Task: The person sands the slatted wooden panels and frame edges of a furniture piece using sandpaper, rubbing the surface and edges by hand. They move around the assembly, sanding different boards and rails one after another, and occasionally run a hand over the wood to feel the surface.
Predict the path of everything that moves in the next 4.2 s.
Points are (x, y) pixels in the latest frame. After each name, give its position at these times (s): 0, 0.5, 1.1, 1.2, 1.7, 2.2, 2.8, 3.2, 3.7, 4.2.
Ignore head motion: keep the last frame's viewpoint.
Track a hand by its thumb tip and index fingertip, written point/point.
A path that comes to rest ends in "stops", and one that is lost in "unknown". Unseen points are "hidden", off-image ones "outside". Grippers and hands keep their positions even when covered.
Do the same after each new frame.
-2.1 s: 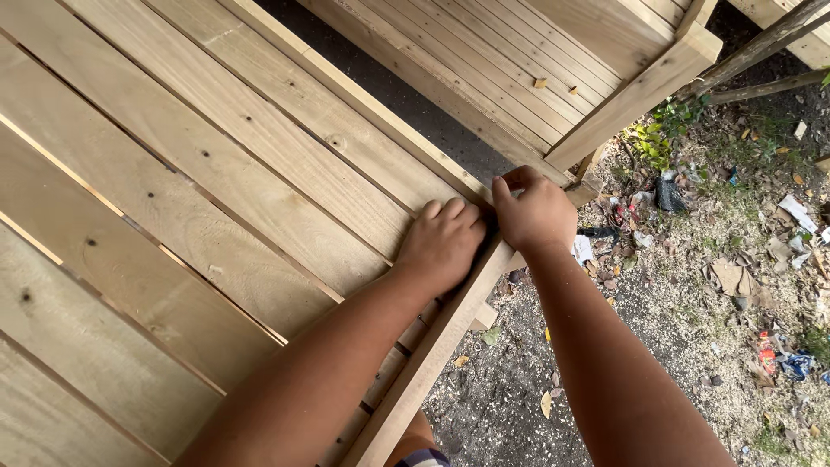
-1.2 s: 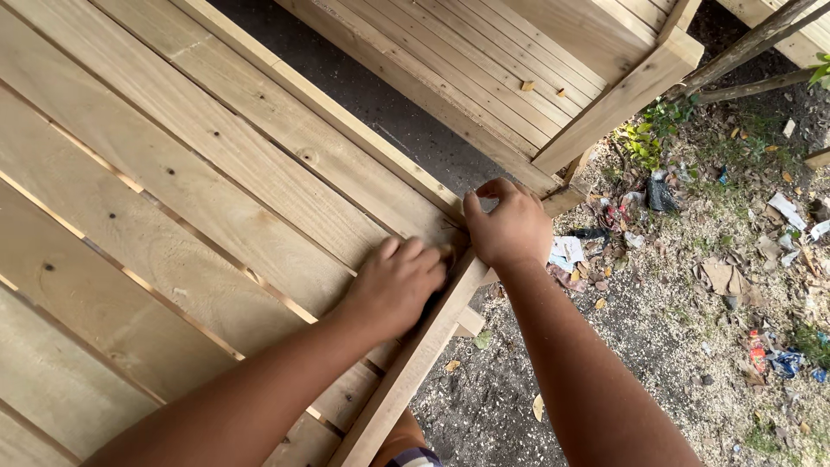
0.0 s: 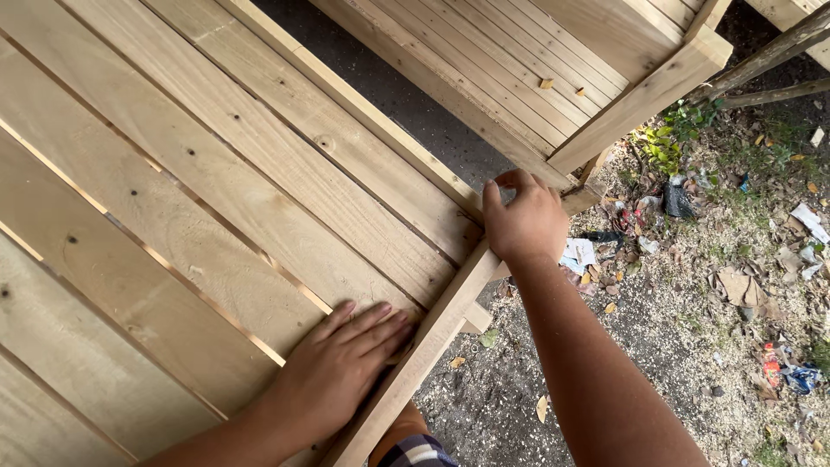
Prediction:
folded yellow-backed sandpaper piece: hidden (380, 308) (367, 160) (332, 160) (348, 170) (348, 170) (416, 206) (423, 222) (401, 246) (415, 226)
left hand: (389, 354)/(411, 318) (379, 320)/(396, 294) (366, 178)/(377, 152) (404, 205)/(401, 171) (449, 222)/(447, 227) (429, 137)/(424, 82) (446, 242)/(447, 242) (449, 259)/(449, 259) (449, 272)/(454, 258) (451, 264)/(448, 263)
right hand: (491, 185)/(501, 184) (499, 186)/(501, 185) (510, 184)/(506, 177) (510, 183)/(507, 176) (505, 186)/(506, 177) stops

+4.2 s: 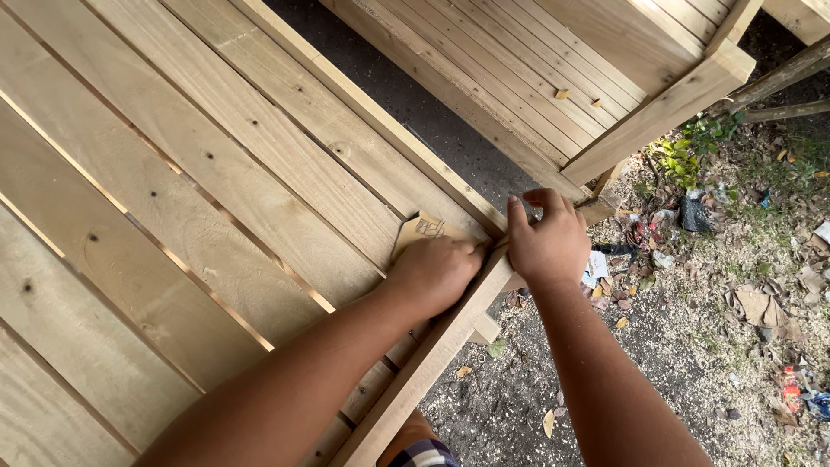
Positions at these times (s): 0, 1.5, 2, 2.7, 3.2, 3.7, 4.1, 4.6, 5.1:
folded yellow-backed sandpaper piece: (427, 233) (448, 241) (468, 256) hidden hidden (308, 356) (365, 296) (387, 291) (356, 262)
left hand: (462, 273)/(459, 272) (435, 269)/(455, 243) (457, 286)/(468, 260) (454, 287)/(467, 269) (390, 352)/(406, 331) (368, 378)/(393, 355) (361, 314)/(368, 293) (382, 301)/(402, 272) (343, 265)/(370, 252)
right hand: (515, 201)/(530, 199) (513, 204)/(529, 201) (510, 204)/(527, 199) (510, 202)/(527, 199) (511, 203)/(518, 196) (461, 234)/(489, 208) stops

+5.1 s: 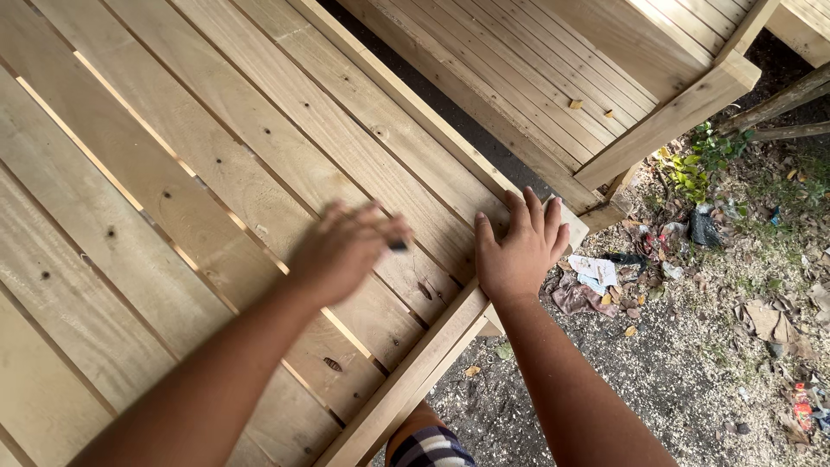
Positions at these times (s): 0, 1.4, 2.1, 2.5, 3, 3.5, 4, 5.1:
folded yellow-backed sandpaper piece: (386, 239) (301, 363) (203, 463) (269, 373) (280, 362) (402, 224) (450, 176) (292, 106)
left hand: (376, 240)/(399, 230) (345, 410)/(367, 383) outside (327, 421)/(350, 398) (336, 402)/(359, 377) (452, 250)/(472, 228) (465, 192)/(464, 175) (298, 77)/(280, 81)
right hand: (480, 218)/(509, 193) (411, 279)/(429, 241) (386, 293)/(402, 242) (381, 290)/(401, 240) (373, 290)/(395, 241) (496, 217)/(494, 177) (506, 240)/(500, 189) (462, 112)/(439, 105)

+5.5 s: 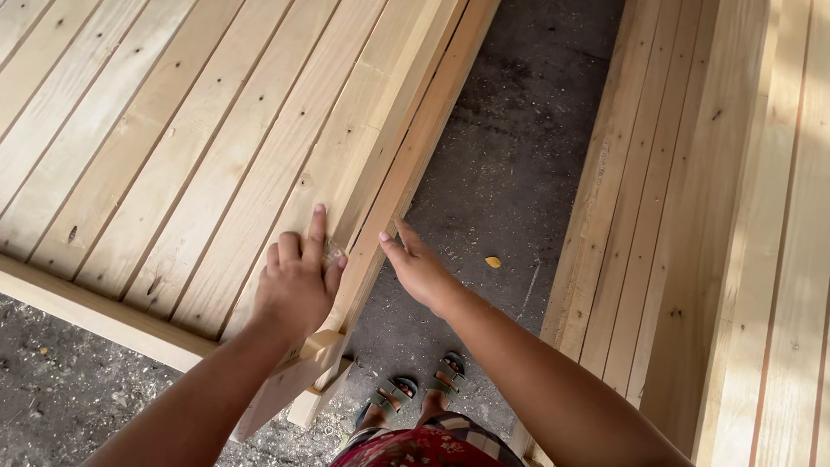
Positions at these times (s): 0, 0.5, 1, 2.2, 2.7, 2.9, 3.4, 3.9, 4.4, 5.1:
folded yellow-backed sandpaper piece: (329, 257) (311, 266) (311, 292) (310, 281) (326, 241) (300, 274) (288, 303) (287, 302) (301, 273) (326, 253)
left hand: (340, 265)/(313, 212) (283, 249)/(277, 229) (297, 350)/(274, 323) (223, 262)/(214, 266) (220, 262)/(214, 266) (218, 259)/(216, 265) (219, 257)/(217, 263) (223, 257)/(216, 263) (219, 260)/(217, 267) (223, 263)/(217, 271)
right hand: (381, 235)/(397, 217) (325, 260)/(319, 263) (305, 312)/(307, 319) (322, 331)/(287, 289) (338, 267)/(302, 252) (305, 318)/(283, 306) (307, 339)/(284, 321) (306, 326)/(286, 315) (312, 304)/(290, 288) (319, 296)/(309, 264)

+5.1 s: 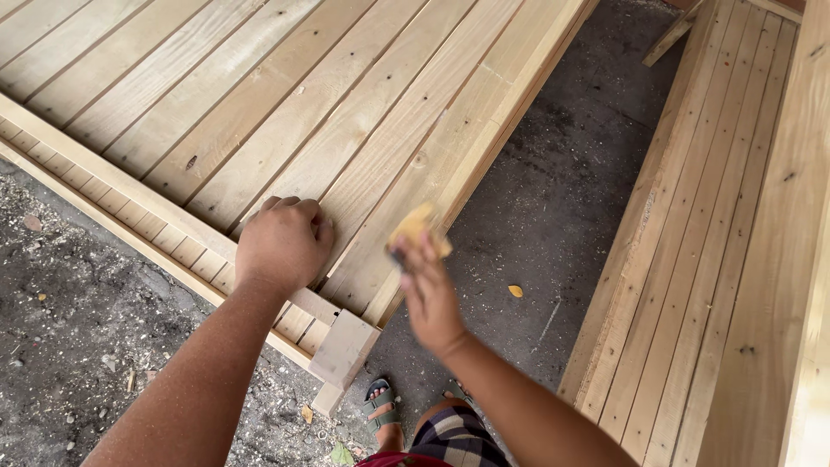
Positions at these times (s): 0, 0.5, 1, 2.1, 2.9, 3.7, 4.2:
folded yellow-backed sandpaper piece: (418, 233) (406, 243) (392, 257) (418, 210) (390, 282) (449, 196) (433, 204)
right hand: (404, 274)/(397, 242) (397, 281)/(382, 253) (395, 284)/(375, 268) (422, 229)/(415, 235) (378, 316)/(362, 290) (429, 217)/(425, 189) (421, 238)/(402, 219)

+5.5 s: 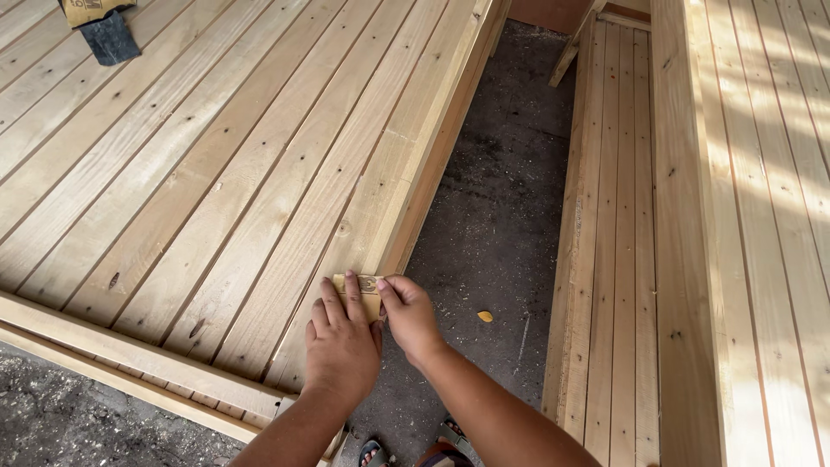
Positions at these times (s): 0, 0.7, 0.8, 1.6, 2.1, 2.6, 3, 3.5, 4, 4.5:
folded yellow-backed sandpaper piece: (359, 293) (373, 256) (383, 232) (439, 80) (392, 201) (318, 348) (373, 222) (332, 303) (312, 339) (384, 168)
left hand: (373, 324)/(344, 275) (379, 274)/(357, 269) (392, 258)/(367, 244) (446, 87)/(427, 87) (407, 211)/(368, 189) (366, 304)/(335, 280) (404, 185)/(382, 171) (339, 294)/(321, 295) (318, 332)/(308, 334) (413, 155)/(397, 145)
right hand: (380, 282)/(371, 296) (385, 273)/(373, 286) (399, 259)/(386, 271) (475, 133)/(468, 148) (410, 168)/(400, 156) (381, 183)/(381, 181) (367, 143)/(355, 142) (347, 180)/(339, 183) (342, 157)/(331, 166) (364, 110)/(355, 119)

